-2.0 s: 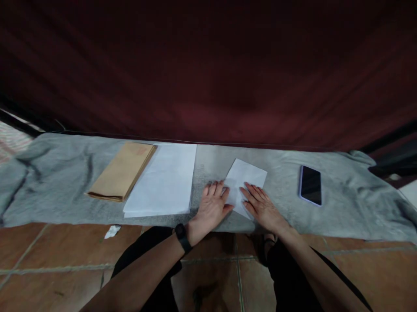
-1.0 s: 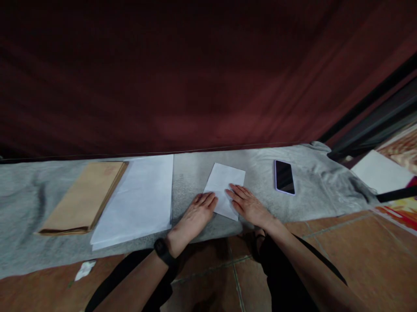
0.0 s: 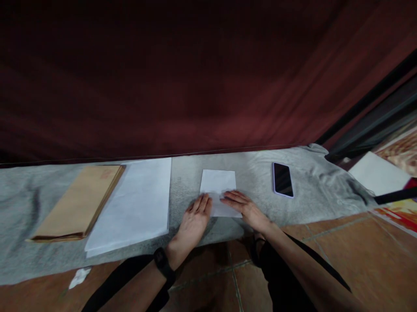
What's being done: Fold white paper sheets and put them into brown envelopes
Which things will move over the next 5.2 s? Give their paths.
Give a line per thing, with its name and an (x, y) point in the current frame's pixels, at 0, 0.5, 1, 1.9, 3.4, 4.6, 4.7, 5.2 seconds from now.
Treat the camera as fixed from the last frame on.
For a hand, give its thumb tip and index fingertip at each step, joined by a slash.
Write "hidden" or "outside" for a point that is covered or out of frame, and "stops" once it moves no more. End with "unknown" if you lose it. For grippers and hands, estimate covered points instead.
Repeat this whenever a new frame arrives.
folded white paper sheet: (220, 192) (215, 194) (216, 194) (217, 186) stops
left hand: (202, 212)/(212, 201) (201, 217)/(209, 207) (199, 220)/(209, 203) (201, 199)/(201, 204) (198, 186)/(196, 186) (211, 190)/(205, 177) (209, 190)/(203, 178) (208, 191)/(203, 178)
right hand: (242, 209)/(222, 201) (231, 217)/(218, 207) (231, 215)/(221, 209) (231, 196)/(226, 197) (225, 182)/(226, 174) (224, 187)/(224, 176) (228, 187)/(229, 175) (213, 195)/(211, 184)

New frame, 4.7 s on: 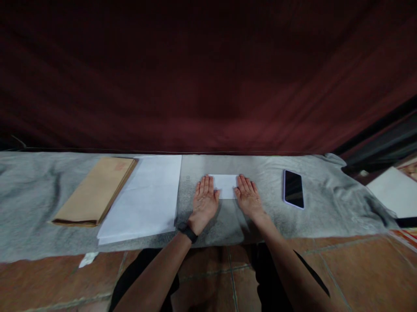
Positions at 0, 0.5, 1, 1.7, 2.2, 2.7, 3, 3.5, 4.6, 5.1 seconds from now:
left hand: (217, 192)/(211, 178) (216, 193)/(212, 179) (214, 194)/(210, 180) (225, 195)/(222, 182) (223, 197)/(223, 182) (224, 197)/(222, 184) (222, 198)/(218, 184) (218, 197)/(215, 183) (221, 195)/(217, 176) (206, 192)/(212, 185)
right hand: (237, 190)/(238, 178) (221, 197)/(219, 185) (237, 192)/(237, 180) (239, 191)/(239, 180) (227, 195)/(225, 184) (236, 192)/(235, 180) (241, 190)/(242, 179) (233, 191)/(233, 180) (237, 183)/(240, 185) (237, 192)/(241, 191)

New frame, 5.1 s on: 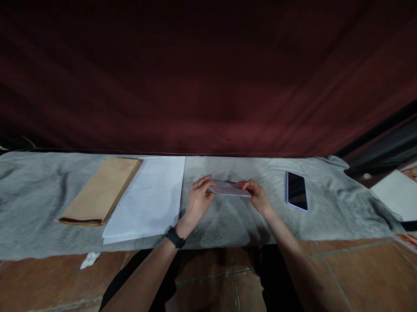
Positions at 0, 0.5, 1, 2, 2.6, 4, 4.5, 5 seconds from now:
folded white paper sheet: (231, 188) (228, 199) (227, 197) (229, 199) (229, 199) (231, 199) (230, 199) (225, 184)
left hand: (209, 192)/(216, 186) (210, 208)/(221, 203) (226, 205)/(224, 190) (224, 204)/(222, 190) (223, 201)/(223, 189) (223, 201)/(221, 187) (216, 197)/(216, 186) (211, 188)/(211, 183)
right hand: (240, 193)/(244, 192) (235, 196)/(228, 187) (228, 203)/(224, 190) (235, 204)/(231, 192) (236, 205)/(231, 193) (245, 202)/(241, 190) (241, 194)/(237, 187) (245, 184)/(243, 184)

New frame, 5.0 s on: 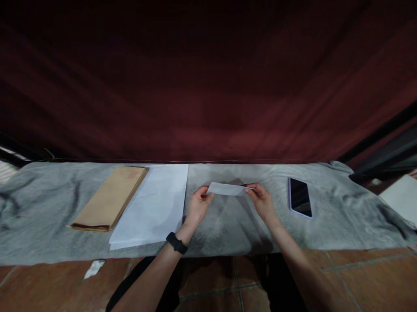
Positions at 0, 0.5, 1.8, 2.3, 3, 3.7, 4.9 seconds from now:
folded white paper sheet: (227, 190) (222, 200) (229, 202) (230, 202) (230, 201) (234, 204) (234, 204)
left hand: (213, 194)/(214, 190) (207, 191)/(206, 186) (217, 201)/(218, 192) (226, 205)/(227, 193) (223, 217)/(214, 198) (240, 233)/(235, 212) (234, 232)/(223, 210)
right hand: (246, 190)/(245, 190) (242, 210)/(234, 210) (245, 201)/(245, 199) (240, 208)/(238, 206) (243, 208)/(241, 208) (238, 215)/(233, 203) (250, 226)/(251, 208)

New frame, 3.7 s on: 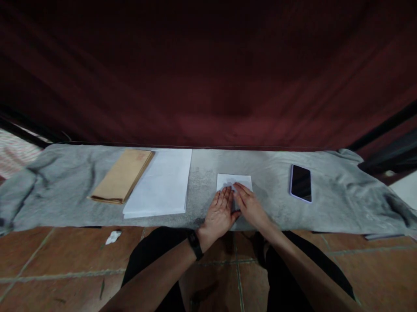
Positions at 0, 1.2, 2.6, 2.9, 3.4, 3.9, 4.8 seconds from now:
left hand: (238, 212)/(234, 193) (232, 211)/(223, 192) (222, 193)/(221, 179) (221, 193)/(220, 178) (230, 200)/(232, 185) (229, 203)/(223, 185) (235, 214)/(233, 195)
right hand: (237, 196)/(232, 186) (248, 207)/(250, 191) (242, 192)/(247, 180) (245, 191)/(251, 179) (232, 197)/(232, 183) (246, 196)/(246, 182) (234, 204)/(232, 190)

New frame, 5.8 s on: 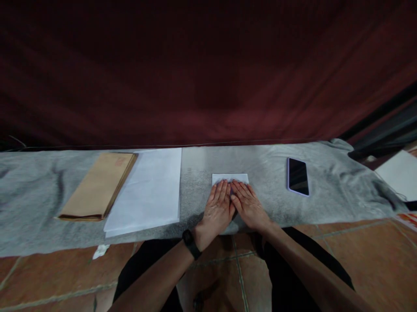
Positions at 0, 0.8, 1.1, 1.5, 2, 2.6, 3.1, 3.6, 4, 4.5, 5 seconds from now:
folded white paper sheet: (230, 185) (229, 187) (230, 187) (230, 185) (228, 186) (230, 187) (232, 187) (233, 193) (234, 195) (232, 181) (228, 187)
left hand: (232, 203)/(230, 186) (221, 200)/(217, 184) (222, 198)/(217, 183) (229, 198)/(229, 182) (227, 195)/(222, 180) (227, 196)/(219, 180) (218, 188)/(217, 175) (217, 191)/(216, 175) (218, 194)/(219, 185) (216, 184)/(218, 183) (213, 198)/(222, 199)
right hand: (233, 198)/(230, 185) (240, 196)/(242, 182) (241, 195)/(243, 181) (233, 191)/(233, 179) (232, 191)/(232, 178) (242, 189)/(243, 176) (245, 184)/(246, 171) (243, 185)/(243, 174) (244, 186)/(242, 177) (247, 176)/(247, 175) (252, 182)/(243, 183)

